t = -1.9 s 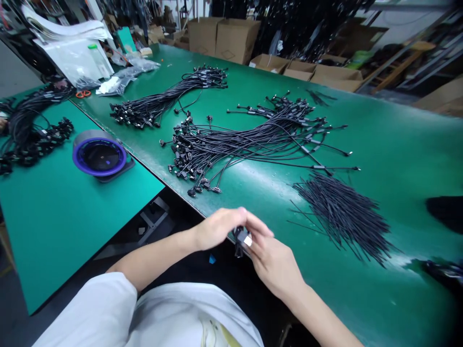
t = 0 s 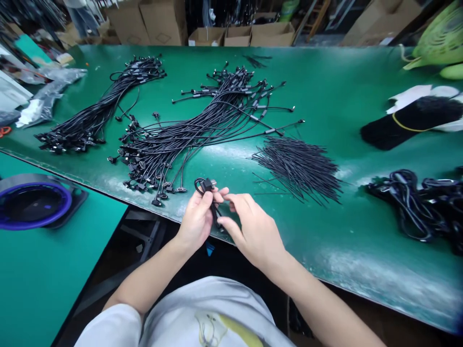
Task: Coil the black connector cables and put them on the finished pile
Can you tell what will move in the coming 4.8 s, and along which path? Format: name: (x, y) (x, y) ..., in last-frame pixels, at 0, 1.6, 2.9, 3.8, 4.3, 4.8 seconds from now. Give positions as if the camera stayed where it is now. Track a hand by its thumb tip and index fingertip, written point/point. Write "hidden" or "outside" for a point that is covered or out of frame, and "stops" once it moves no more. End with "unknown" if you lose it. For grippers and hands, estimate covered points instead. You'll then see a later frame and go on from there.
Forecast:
black connector cable: hidden hidden (215, 74) (170, 194) (199, 210) (200, 201)
left hand: (213, 191)/(216, 191) (175, 193)/(178, 176) (135, 167)/(141, 173) (116, 191)/(128, 185) (200, 226)/(212, 225) (184, 194)/(197, 210)
right hand: (219, 215)/(220, 202) outside outside/(307, 8) (266, 173)/(259, 174) (217, 240)/(231, 256) (218, 182)/(224, 197)

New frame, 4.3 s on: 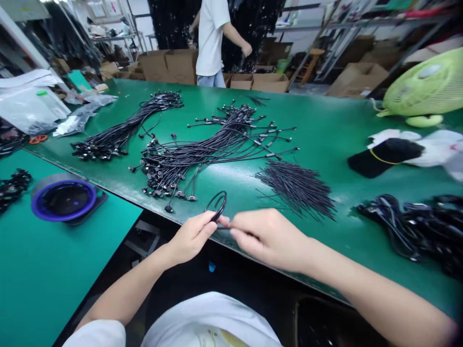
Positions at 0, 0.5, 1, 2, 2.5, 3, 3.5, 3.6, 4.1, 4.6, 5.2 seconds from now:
black connector cable: (216, 209) (217, 202) (230, 219) (229, 227) (244, 242) (249, 223) (250, 218) (254, 218) (250, 216) (234, 215) (238, 211)
black twist tie: hidden hidden hidden hidden hidden hidden (332, 164) (311, 174) (270, 191) (225, 210) (229, 209)
left hand: (217, 222)/(226, 224) (204, 196)/(214, 210) (230, 227)/(227, 245) (235, 225)/(227, 240) (244, 239)/(238, 251) (242, 224)/(237, 237) (249, 219)/(246, 232) (256, 218)/(258, 225) (247, 226)/(251, 219) (232, 217)/(236, 226) (238, 234)/(233, 242)
right hand: (232, 234)/(243, 249) (233, 187)/(236, 202) (244, 196)/(227, 200) (248, 225)/(237, 220) (246, 244)/(254, 246) (311, 157)/(305, 162) (347, 169)/(342, 171) (329, 183)/(327, 186) (250, 237)/(243, 239) (238, 235)/(233, 238) (238, 243)/(236, 236)

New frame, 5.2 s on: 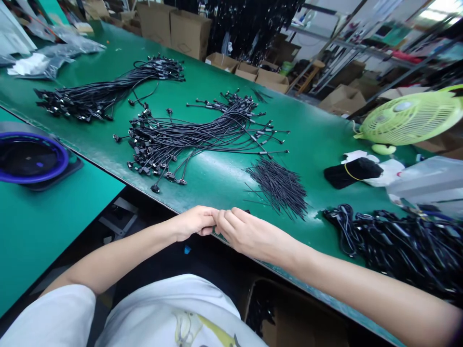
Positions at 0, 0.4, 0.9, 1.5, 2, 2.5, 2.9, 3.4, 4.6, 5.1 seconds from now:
black connector cable: (229, 200) (230, 198) (226, 196) (221, 208) (227, 202) (236, 210) (211, 190) (211, 189) (239, 235) hidden
black twist tie: (221, 197) (223, 197) (226, 196) (221, 210) (229, 203) (222, 198) (218, 194) (212, 189) hidden hidden
left hand: (227, 222)/(219, 228) (219, 216)/(222, 195) (219, 204)/(223, 221) (221, 213)/(220, 212) (221, 202)/(227, 209) (230, 218)/(236, 208) (212, 184)/(217, 190) (211, 185)/(220, 188) (242, 238)/(239, 237) (225, 212)/(228, 212)
right hand: (226, 229)/(223, 223) (228, 211)/(228, 216) (229, 198)/(226, 206) (228, 213)/(226, 212) (233, 202)/(229, 212) (230, 212)/(232, 222) (247, 202)/(242, 217) (219, 214)/(216, 208) (242, 241)/(248, 232) unknown

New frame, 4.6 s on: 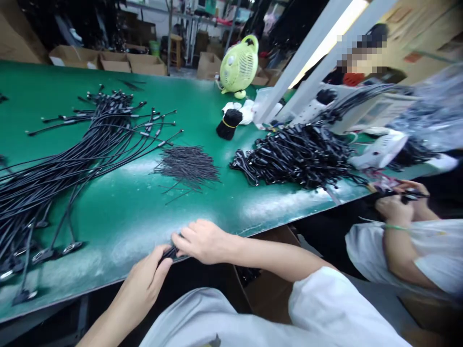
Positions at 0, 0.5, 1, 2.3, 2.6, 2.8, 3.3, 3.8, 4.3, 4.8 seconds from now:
black connector cable: hidden hidden hidden hidden outside (62, 230) (26, 237) (50, 232) (77, 245) (116, 237)
left hand: (171, 257)/(174, 252) (140, 246)/(150, 237) (11, 177)/(10, 166) unknown

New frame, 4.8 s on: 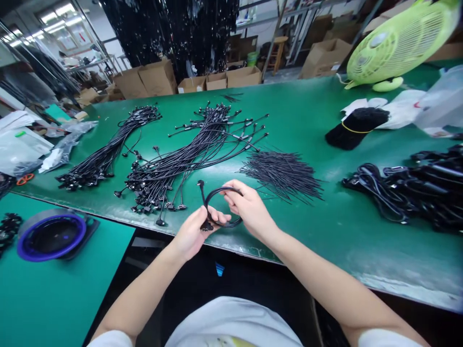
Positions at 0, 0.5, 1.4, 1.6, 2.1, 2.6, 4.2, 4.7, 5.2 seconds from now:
black connector cable: (219, 207) (225, 231) (237, 236) (239, 238) (238, 226) (237, 218) (219, 253) (211, 220) (217, 229)
left hand: (205, 202)/(211, 218) (233, 249)/(232, 254) (241, 244)/(242, 252) (242, 238)/(248, 254) (241, 252)/(232, 262) (231, 223)/(231, 238) (227, 242)/(228, 244) (200, 211)/(215, 208) (203, 212)/(218, 228)
right hand: (220, 192)/(219, 198) (227, 211)/(223, 218) (234, 199)/(233, 212) (245, 195)/(233, 207) (247, 248)/(249, 253) (289, 164)/(286, 168) unknown

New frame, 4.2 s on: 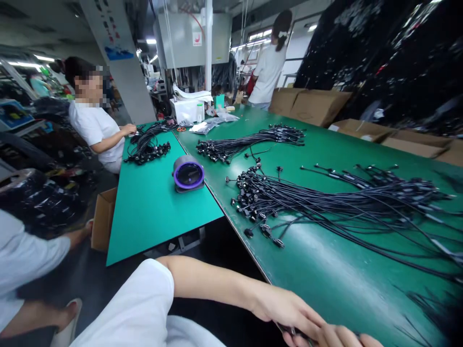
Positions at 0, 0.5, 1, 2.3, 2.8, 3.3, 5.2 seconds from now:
black connector cable: (300, 336) (340, 304) (335, 320) outside hidden hidden hidden
left hand: (328, 345)/outside (335, 280)/(359, 300) (326, 280)/(333, 319) (364, 346)/(397, 324) (305, 301)/(321, 297) (283, 228)/(284, 217) (306, 219)/(304, 217)

